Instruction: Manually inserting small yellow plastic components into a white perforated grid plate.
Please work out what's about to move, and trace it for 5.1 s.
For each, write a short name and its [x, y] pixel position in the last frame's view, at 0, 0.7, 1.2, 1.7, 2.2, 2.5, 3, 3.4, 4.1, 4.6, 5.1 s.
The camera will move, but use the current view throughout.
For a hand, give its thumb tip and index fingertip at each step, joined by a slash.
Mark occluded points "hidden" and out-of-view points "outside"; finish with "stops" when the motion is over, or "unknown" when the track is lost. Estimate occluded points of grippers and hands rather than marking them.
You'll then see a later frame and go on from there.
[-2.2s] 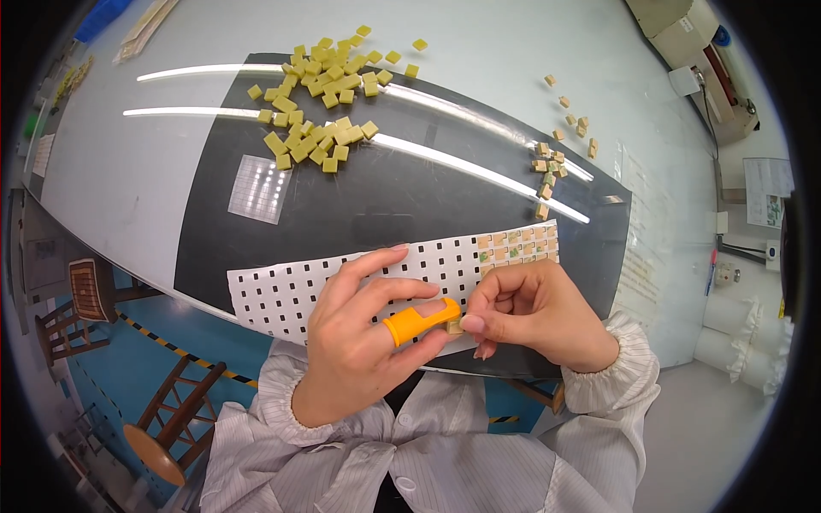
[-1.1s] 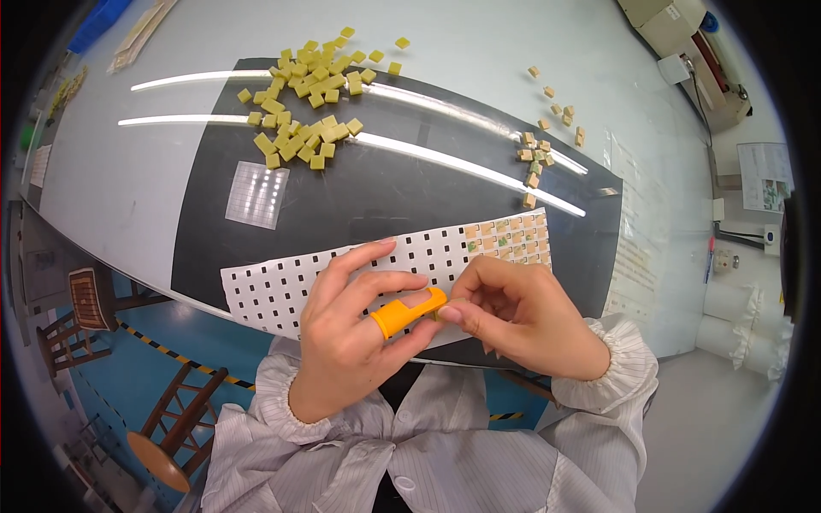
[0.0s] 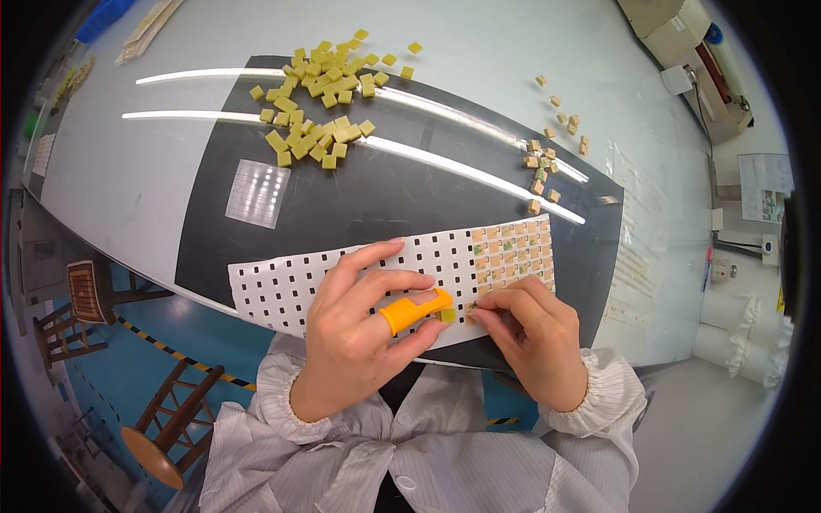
right hand: [478, 317]/[489, 306] [467, 312]/[474, 317] [459, 313]/[468, 317] [458, 314]/[469, 317] [458, 314]/[469, 316] [449, 317]/[465, 308] [457, 329]/[463, 311] [449, 322]/[468, 312] [480, 332]/[486, 319] [482, 327]/[490, 316] [479, 308]/[486, 314]

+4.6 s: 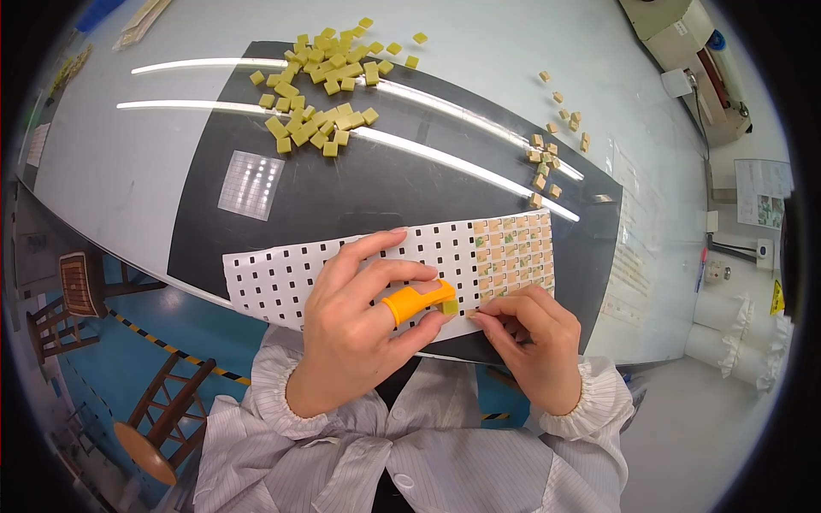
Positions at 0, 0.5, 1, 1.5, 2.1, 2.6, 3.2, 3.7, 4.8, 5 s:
white perforated sticker sheet: [393, 278] [393, 278] [393, 278] [393, 278] [393, 278] [393, 278] [393, 280] [389, 296] [374, 315] [373, 315]
left hand: [426, 315]/[431, 288] [428, 315]/[432, 291] [425, 319]/[433, 292] [429, 316]/[431, 293] [421, 315]/[431, 291] [419, 316]/[429, 292] [416, 314]/[425, 290] [421, 325]/[420, 303] [416, 321]/[423, 296] [414, 319]/[421, 295]
right hand: [480, 321]/[489, 310] [480, 301]/[487, 307] [463, 307]/[467, 311] unknown

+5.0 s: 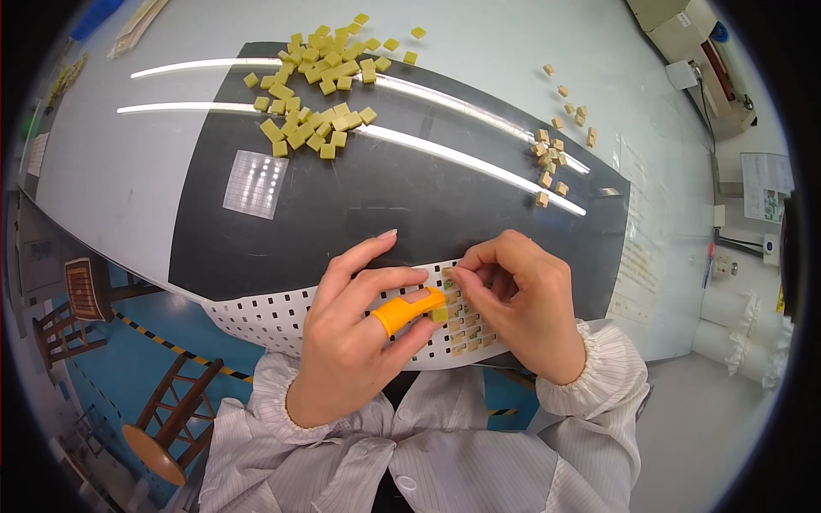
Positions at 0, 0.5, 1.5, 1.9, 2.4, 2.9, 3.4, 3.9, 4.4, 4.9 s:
right hand: [461, 277]/[469, 267] [468, 325]/[478, 316] [453, 311]/[466, 319] [456, 317]/[461, 319] [457, 318]/[461, 318] [452, 314]/[463, 322] [453, 324]/[462, 317] [452, 310]/[466, 294] [448, 323]/[460, 303] [483, 275]/[487, 258]

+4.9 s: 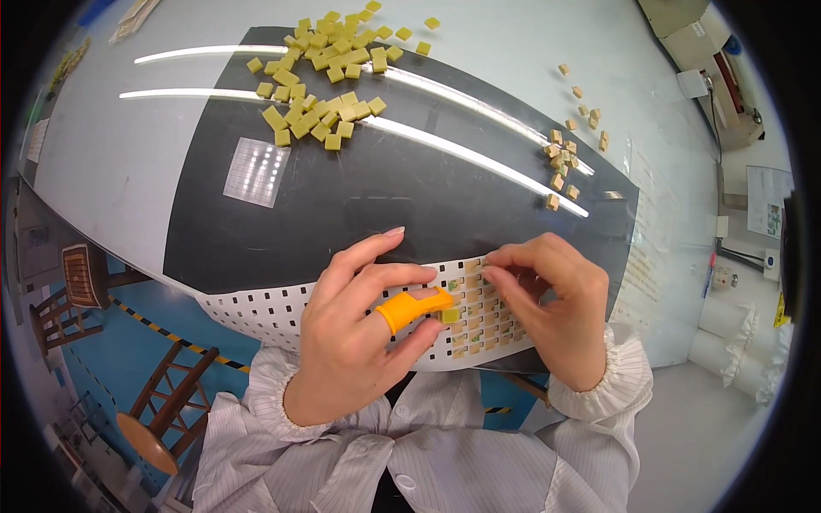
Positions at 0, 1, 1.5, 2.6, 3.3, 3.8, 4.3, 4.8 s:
small yellow cube: [450, 314] [449, 315] [450, 315] [442, 313] [522, 189] [524, 172] stops
right hand: [489, 277]/[494, 260] [479, 293]/[491, 288] [464, 319]/[470, 319] [447, 319]/[465, 312] [493, 271]/[503, 240] [464, 295]/[475, 284] [464, 313]/[471, 316] [459, 313]/[465, 316]

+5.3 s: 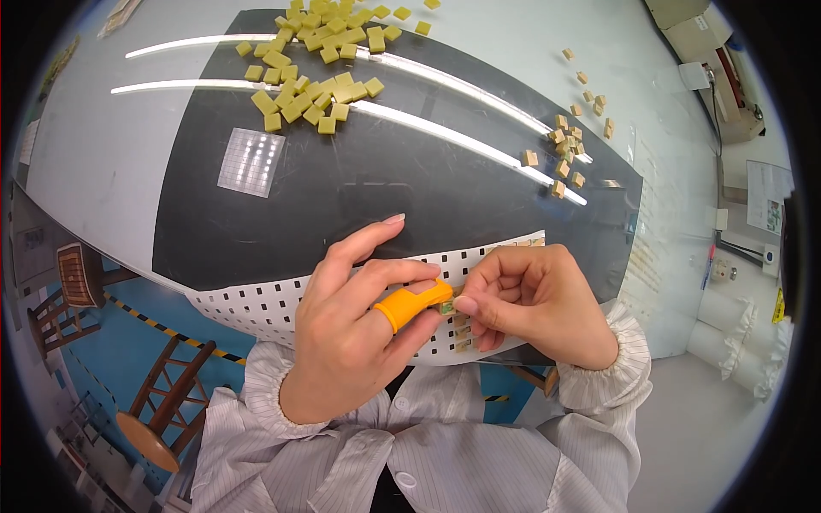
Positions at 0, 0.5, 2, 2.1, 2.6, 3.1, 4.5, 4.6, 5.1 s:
small yellow cube: [445, 307] [444, 307] [445, 307] [445, 306] [446, 305] [447, 305] [529, 184] [532, 173] [532, 173]
right hand: [462, 305]/[467, 309] [459, 305]/[465, 308] [489, 280]/[492, 267] [489, 282]/[491, 268] [483, 294]/[496, 293] [460, 304]/[467, 310] [509, 252]/[520, 229] [475, 297]/[478, 281] [465, 302]/[479, 294]

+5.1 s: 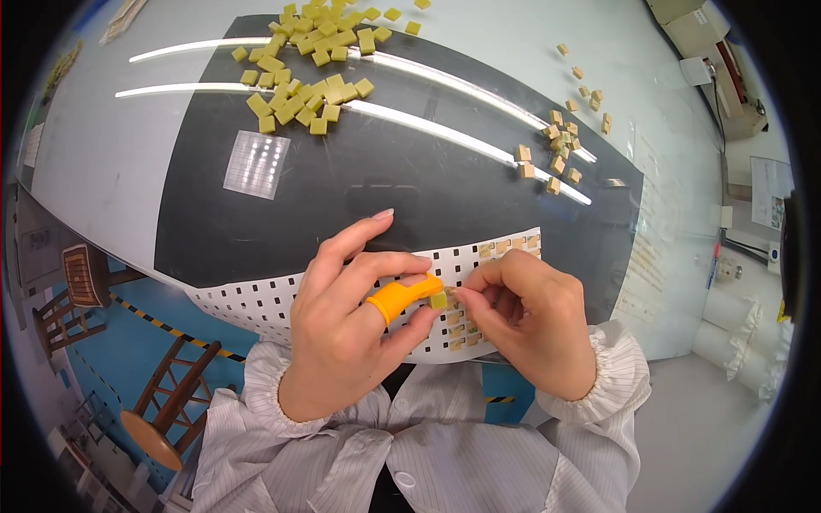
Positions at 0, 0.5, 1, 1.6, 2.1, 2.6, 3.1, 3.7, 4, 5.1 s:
right hand: [461, 300]/[475, 292] [456, 299]/[463, 306] [454, 300]/[460, 306] [449, 302]/[460, 305] [448, 310]/[458, 293] [478, 286]/[485, 276] [483, 294]/[494, 283] [456, 301]/[464, 305] [455, 302]/[462, 305] [445, 305]/[463, 298]

